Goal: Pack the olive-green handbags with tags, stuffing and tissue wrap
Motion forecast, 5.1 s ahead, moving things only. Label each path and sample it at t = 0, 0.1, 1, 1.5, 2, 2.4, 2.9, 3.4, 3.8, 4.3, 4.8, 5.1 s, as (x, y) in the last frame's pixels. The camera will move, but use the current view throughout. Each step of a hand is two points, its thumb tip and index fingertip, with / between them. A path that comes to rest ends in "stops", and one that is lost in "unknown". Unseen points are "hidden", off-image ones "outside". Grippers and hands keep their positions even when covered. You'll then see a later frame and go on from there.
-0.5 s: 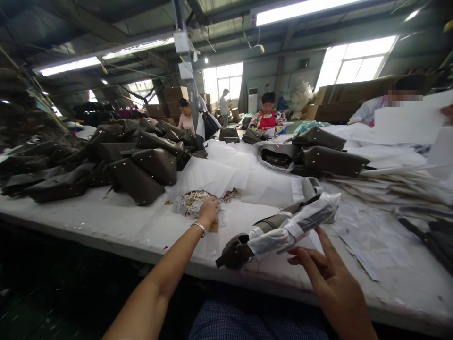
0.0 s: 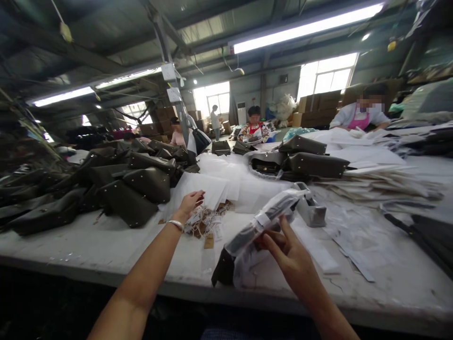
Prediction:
olive-green handbag wrapped in white tissue: (255, 234) (245, 237) (241, 222) stops
brown and white hang tag with string: hidden hidden (260, 249) (246, 245) (251, 257) (260, 265) (257, 251) (256, 251) (260, 252) (249, 249) (257, 262) (257, 264)
left hand: (205, 193)/(205, 194) (201, 188)/(202, 190) (246, 186)/(248, 191) (244, 206)/(244, 198) (258, 235)/(256, 243) (261, 239)/(263, 235) (259, 236)/(256, 234) (256, 224)/(258, 222) (266, 238)/(270, 230) (250, 223)/(253, 218) (217, 207)/(218, 205) (210, 210)/(207, 208)
right hand: (266, 236)/(277, 214) (260, 235)/(273, 211) (251, 233)/(245, 220) (262, 237)/(257, 224) (265, 244)/(260, 227) (269, 241)/(262, 229) (266, 252)/(263, 232) (263, 251)/(259, 234) (252, 253)/(253, 232) (245, 259)/(247, 230) (248, 234)/(243, 238) (248, 236)/(244, 239)

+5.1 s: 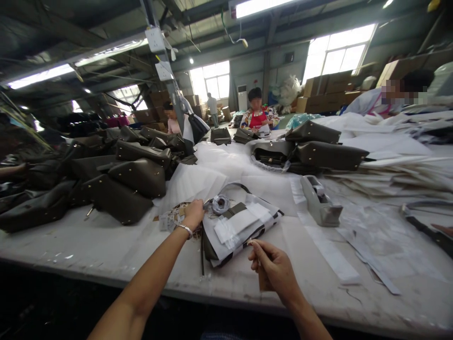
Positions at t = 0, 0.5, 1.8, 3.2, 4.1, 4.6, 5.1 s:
olive-green handbag wrapped in white tissue: (237, 229) (247, 241) (284, 292) (259, 261) stops
brown and white hang tag with string: (265, 279) (276, 295) (267, 318) (230, 284) (226, 268) (219, 279) (215, 282)
left hand: (209, 207)/(205, 204) (213, 204)/(209, 201) (245, 254)/(252, 250) (204, 262)/(206, 254) (224, 270)/(213, 227) (230, 281)/(216, 238) (205, 276)/(193, 249)
right hand: (253, 245)/(247, 245) (264, 255)/(256, 251) (254, 261)/(243, 255) (234, 290)/(227, 287) (228, 270)/(216, 233) (233, 284)/(242, 228) (239, 280)/(241, 254)

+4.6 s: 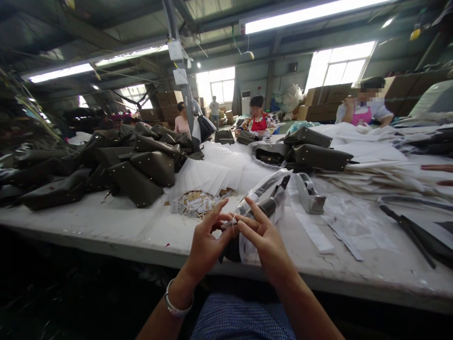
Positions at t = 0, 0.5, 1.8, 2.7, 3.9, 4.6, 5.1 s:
brown and white hang tag with string: (229, 225) (226, 228) (208, 238) (214, 243) (241, 259) (240, 259) (243, 261)
left hand: (236, 227)/(227, 200) (219, 224)/(208, 211) (198, 238)/(190, 236) (205, 247)/(199, 242) (239, 287)/(249, 280) (240, 285)/(249, 278) (245, 291)/(252, 283)
right hand: (240, 222)/(246, 197) (243, 223)/(245, 210) (255, 202)/(261, 201) (240, 223)/(231, 230) (238, 234)/(241, 237) (238, 235)/(241, 237) (242, 234)/(241, 239)

